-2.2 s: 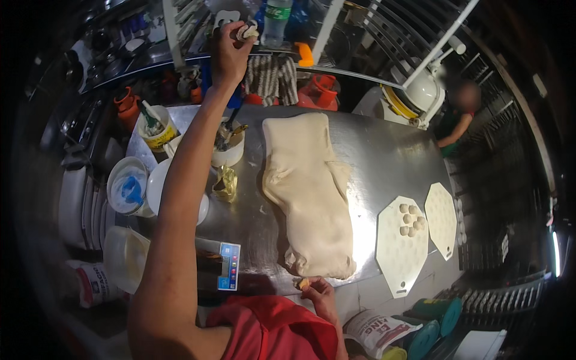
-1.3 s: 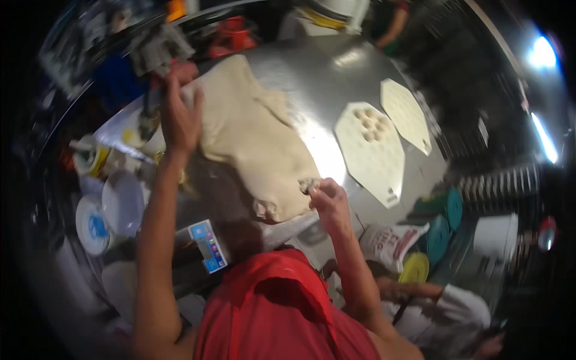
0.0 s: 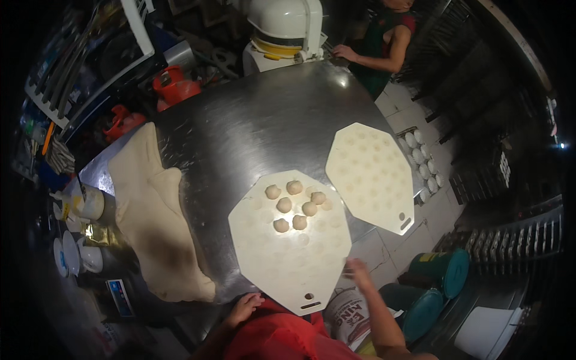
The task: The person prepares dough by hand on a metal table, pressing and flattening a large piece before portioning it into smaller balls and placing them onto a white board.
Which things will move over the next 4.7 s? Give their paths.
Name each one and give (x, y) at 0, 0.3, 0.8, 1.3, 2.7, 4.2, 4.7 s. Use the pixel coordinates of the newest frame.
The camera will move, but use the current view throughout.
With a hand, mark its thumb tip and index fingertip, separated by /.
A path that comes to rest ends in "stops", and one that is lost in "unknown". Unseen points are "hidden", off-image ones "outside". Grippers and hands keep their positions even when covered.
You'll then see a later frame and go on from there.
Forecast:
large sheet of dough: (155, 220) (155, 220) (155, 220) (155, 220) (157, 223) (167, 204) (166, 204)
white octagonal board: (290, 239) (287, 238) (329, 209) (372, 178) (285, 207) stops
small dough ball: (300, 222) (294, 220) (328, 185) (377, 156) (302, 174) stops
left hand: (258, 297)/(261, 298) (251, 278)/(242, 272) (286, 237)/(276, 231) (340, 214)/(321, 212) (201, 248)/(185, 238) (140, 208)/(122, 199) (170, 234)/(150, 228)
right hand: (349, 260)/(346, 262) (321, 268)/(321, 263) (365, 230)/(364, 225) (400, 175)/(403, 170) (288, 241)/(283, 226) (165, 202)/(157, 172) (167, 215)/(161, 190)

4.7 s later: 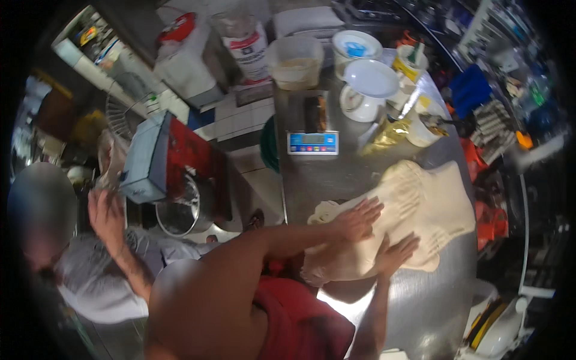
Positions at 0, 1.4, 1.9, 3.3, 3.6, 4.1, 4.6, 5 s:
large sheet of dough: (396, 220) (405, 221) (386, 214) (386, 218) (386, 224) (390, 221) (379, 211) (391, 221)
left hand: (373, 238)/(384, 213) (385, 236)/(394, 204) (371, 229)/(376, 196) (348, 257)/(361, 234) (315, 226)/(315, 218) (340, 195)/(346, 201) (298, 202)/(297, 188) (356, 226)/(367, 197)
right hand: (390, 235)/(415, 234) (392, 237)/(417, 236) (373, 234)/(399, 231) (321, 299)/(320, 294) (322, 299)/(312, 289) (373, 238)/(362, 224) (332, 297)/(324, 298) (358, 254)/(388, 245)

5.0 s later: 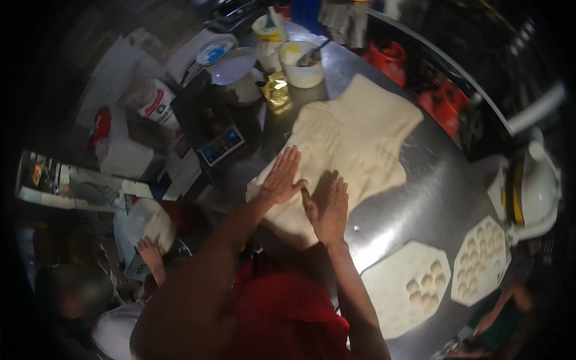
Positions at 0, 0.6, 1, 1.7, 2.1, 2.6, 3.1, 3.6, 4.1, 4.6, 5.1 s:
large sheet of dough: (337, 157) (338, 142) (327, 153) (341, 144) (346, 147) (340, 144) (333, 150) (336, 148) (351, 145) (347, 142) (334, 154)
left hand: (305, 181)/(297, 152) (314, 168)/(304, 137) (317, 178)/(310, 146) (309, 183)/(303, 150) (305, 183)/(300, 146) (310, 178)/(300, 144) (314, 182)/(307, 148) (290, 165)/(292, 143) (302, 140)/(299, 121) (385, 115)/(384, 99) (342, 131)/(339, 108)
right hand: (312, 202)/(337, 179) (318, 133)/(329, 136) (295, 32)/(303, 46) (328, 136)/(335, 120) (336, 101)/(363, 85) (314, 134)/(326, 115) (285, 52)/(292, 63) (308, 161)/(320, 140) (302, 155)/(317, 130) (381, 109)/(393, 95) (301, 43)/(299, 55)

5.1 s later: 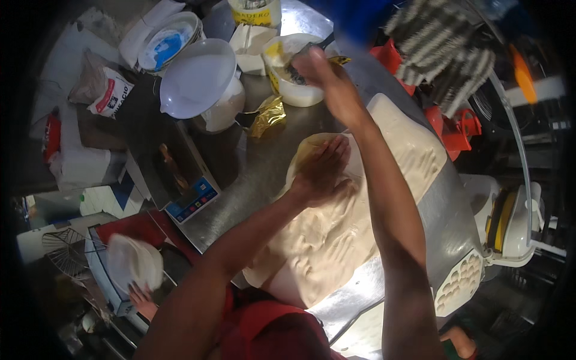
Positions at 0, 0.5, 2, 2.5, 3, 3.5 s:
large sheet of dough: (337, 211) (354, 204) (342, 219) (331, 210) (339, 215) (346, 230)
left hand: (349, 179)/(347, 145) (334, 158)/(344, 132) (307, 238)/(315, 213) (312, 243)/(319, 212) (259, 206)/(264, 200) (302, 281)/(305, 259)
right hand: (314, 50)/(299, 60) (395, 142)/(401, 140) (327, 195)/(329, 182) (276, 49)/(295, 72) (288, 207)/(303, 185) (284, 287)/(285, 271)

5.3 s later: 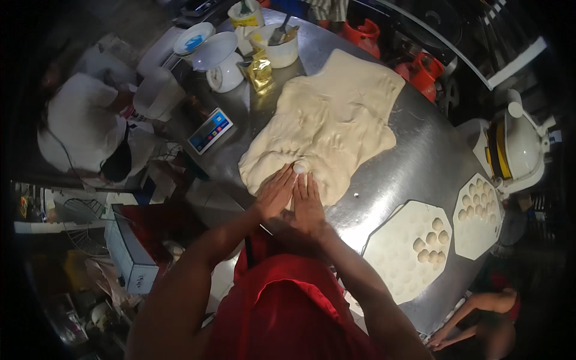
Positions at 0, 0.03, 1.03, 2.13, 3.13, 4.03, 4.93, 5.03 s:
large sheet of dough: (322, 126) (323, 127) (325, 131) (319, 131) (323, 135) (321, 142) (327, 136) (331, 135)
left hand: (290, 186)/(295, 170) (292, 186)/(296, 169) (296, 151)/(302, 127) (285, 140)/(297, 116) (305, 183)/(317, 165) (317, 202)/(332, 177) (289, 176)/(313, 157) (294, 174)/(317, 155)
right hand: (284, 211)/(295, 178) (286, 210)/(297, 177) (266, 55)/(285, 64) (342, 129)/(377, 133) (271, 183)/(295, 161) unknown

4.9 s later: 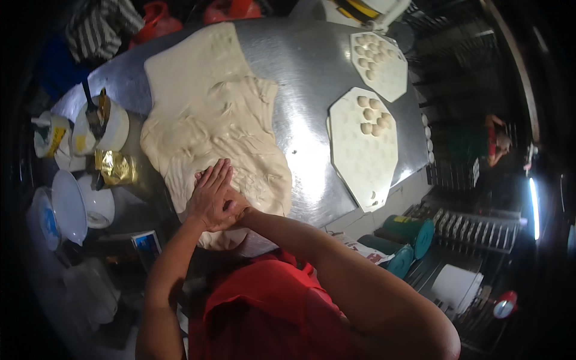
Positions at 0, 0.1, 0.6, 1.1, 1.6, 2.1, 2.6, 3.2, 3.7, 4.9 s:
large sheet of dough: (216, 135) (218, 132) (214, 126) (214, 125) (202, 130) stops
small dough ball: (376, 130) (376, 130) (376, 130) (376, 130) (384, 122) (377, 130) stops
small dough ball: hidden hidden hidden hidden hidden (371, 40) (366, 35) (379, 145) hidden hidden
left hand: (236, 203)/(233, 167) (236, 197)/(233, 162) (261, 160)/(263, 127) (254, 139)/(255, 115) (301, 115)/(294, 100) (304, 103)/(299, 86) (305, 100)/(301, 83) (344, 165)/(336, 161) (312, 174)/(307, 174) (283, 145)/(279, 150)
right hand: (205, 217)/(196, 180) (206, 210)/(200, 172) (231, 168)/(236, 134) (227, 160)/(230, 125) (380, 115)/(376, 112) (366, 42)/(368, 35) (371, 39)/(371, 41) (378, 154)/(377, 145) (393, 151)/(394, 150) (399, 136)/(399, 135)

